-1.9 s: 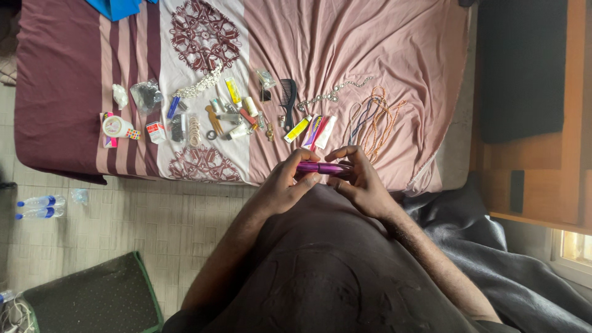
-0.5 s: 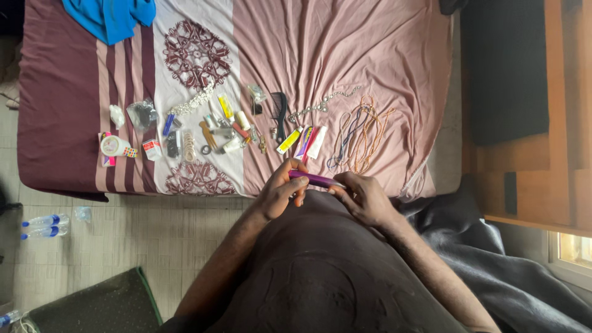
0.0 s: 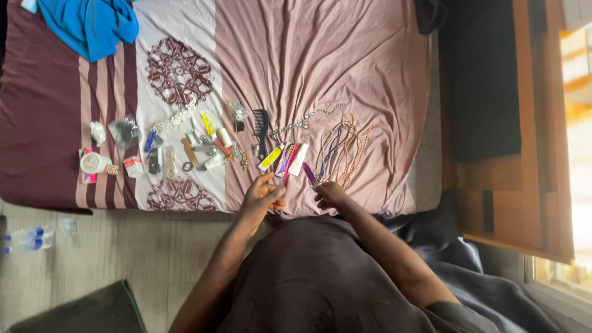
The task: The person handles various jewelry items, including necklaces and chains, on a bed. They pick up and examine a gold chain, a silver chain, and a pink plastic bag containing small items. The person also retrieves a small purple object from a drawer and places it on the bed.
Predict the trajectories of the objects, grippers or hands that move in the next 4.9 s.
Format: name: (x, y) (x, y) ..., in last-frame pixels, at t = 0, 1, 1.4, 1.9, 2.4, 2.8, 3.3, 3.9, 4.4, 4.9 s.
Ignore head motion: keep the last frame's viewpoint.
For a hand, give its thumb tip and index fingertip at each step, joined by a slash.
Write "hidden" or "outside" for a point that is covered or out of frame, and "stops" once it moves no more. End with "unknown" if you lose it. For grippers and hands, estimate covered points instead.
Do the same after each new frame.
purple cosmetic tube: (310, 175) (286, 179) stops
left hand: (281, 187)/(273, 175) (291, 268)/(308, 249) outside outside outside outside outside outside outside (172, 280)/(183, 263)
right hand: (314, 185)/(315, 192) (347, 297)/(363, 292) outside outside outside outside outside outside outside (225, 307)/(232, 310)

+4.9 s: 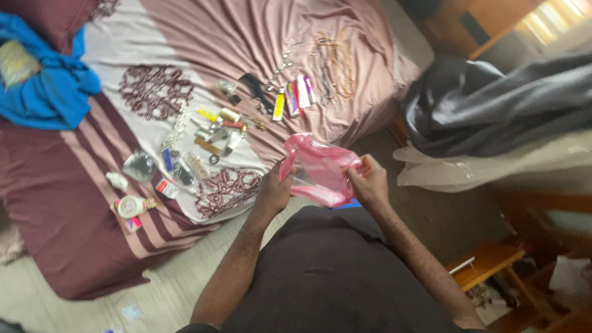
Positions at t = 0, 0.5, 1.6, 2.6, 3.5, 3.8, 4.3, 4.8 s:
pink plastic pouch: (319, 171) (268, 118) (178, 129) (169, 140) (191, 135) (188, 136) (196, 134) (200, 137)
small black ring: (214, 159) (214, 159) hidden (219, 138) (218, 166) (214, 166) (219, 159) (219, 159)
small white bottle: (234, 142) (234, 142) (234, 142) (234, 142) (226, 130) hidden hidden hidden
clear bottle with black cap: (220, 135) (220, 135) (220, 135) (220, 135) (220, 135) (220, 130) (228, 152) (228, 154)
left hand: (289, 176)/(289, 161) (298, 155)/(293, 148) (221, 162)/(218, 162) (201, 170)/(202, 171) (210, 162)/(215, 169) (207, 160)/(210, 164) (211, 155)/(215, 159) (211, 154)/(216, 160)
right hand: (348, 167)/(355, 169) (305, 151)/(316, 137) (223, 135)/(230, 139) (215, 135)/(219, 138) (217, 126)/(210, 124) (214, 127)/(211, 123) (213, 133)/(212, 127) (220, 125)/(210, 119)

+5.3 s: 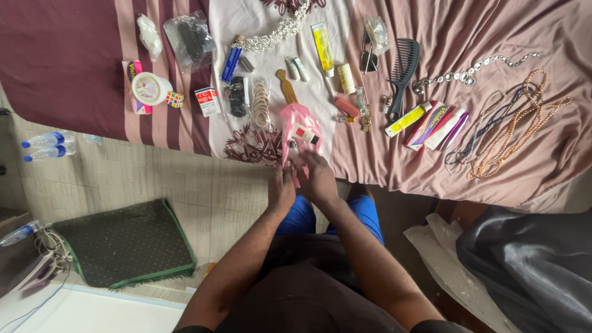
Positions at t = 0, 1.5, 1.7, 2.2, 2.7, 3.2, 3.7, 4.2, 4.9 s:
pink plastic pouch: (301, 139) (290, 130) stops
left hand: (289, 167)/(292, 165) (344, 286)/(368, 279) outside outside outside outside outside outside outside
right hand: (300, 168)/(298, 157) (375, 314)/(395, 299) outside outside outside outside outside outside outside

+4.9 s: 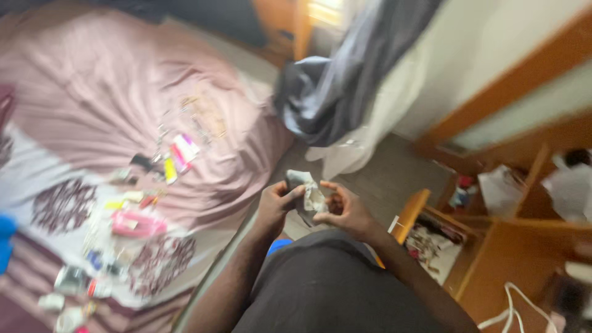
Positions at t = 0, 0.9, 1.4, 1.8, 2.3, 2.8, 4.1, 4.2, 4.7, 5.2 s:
small grey zip pouch: (307, 192) (232, 204) (234, 254) (237, 245) (233, 242) (238, 252) stops
left hand: (301, 189)/(305, 187) (182, 227)/(182, 218) (210, 258)/(212, 252) (215, 254)/(216, 249) (216, 249)/(214, 244) (228, 265)/(224, 259) (218, 255)/(222, 264) (219, 258)/(220, 270) (217, 259)/(218, 267) (219, 254)/(218, 269)
right hand: (320, 218)/(321, 186) (231, 213)/(226, 202) (228, 243)/(225, 231) (232, 237)/(235, 218) (226, 227)/(227, 216) (225, 254)/(213, 246) (230, 240)/(234, 239) (230, 240)/(234, 238) (224, 244)/(224, 239) (224, 247)/(224, 243)

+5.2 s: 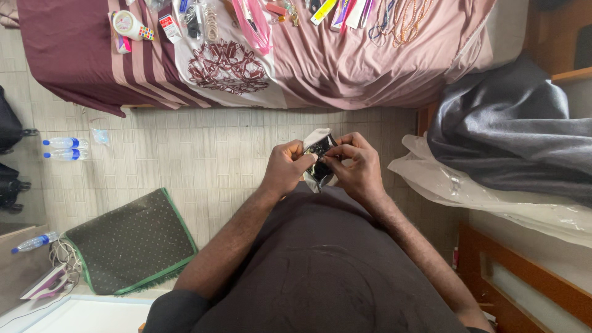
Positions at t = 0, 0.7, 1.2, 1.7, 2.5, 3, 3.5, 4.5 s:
small grey zip pouch: (319, 160) (305, 162) (315, 130) (296, 4) stops
small black case: hidden hidden hidden hidden (382, 267) (381, 273) (368, 198) outside
left hand: (313, 156)/(300, 167) (300, 162)/(293, 167) (313, 124)/(308, 132) outside (350, 213)/(369, 196) (377, 245)/(398, 228) (343, 185)/(364, 153) (236, 38)/outside
right hand: (326, 159)/(328, 154) (321, 165)/(329, 153) (321, 141)/(338, 129) (329, 202)/(338, 204) (373, 268)/(378, 274) (381, 270)/(387, 275) (363, 203)/(374, 201) outside

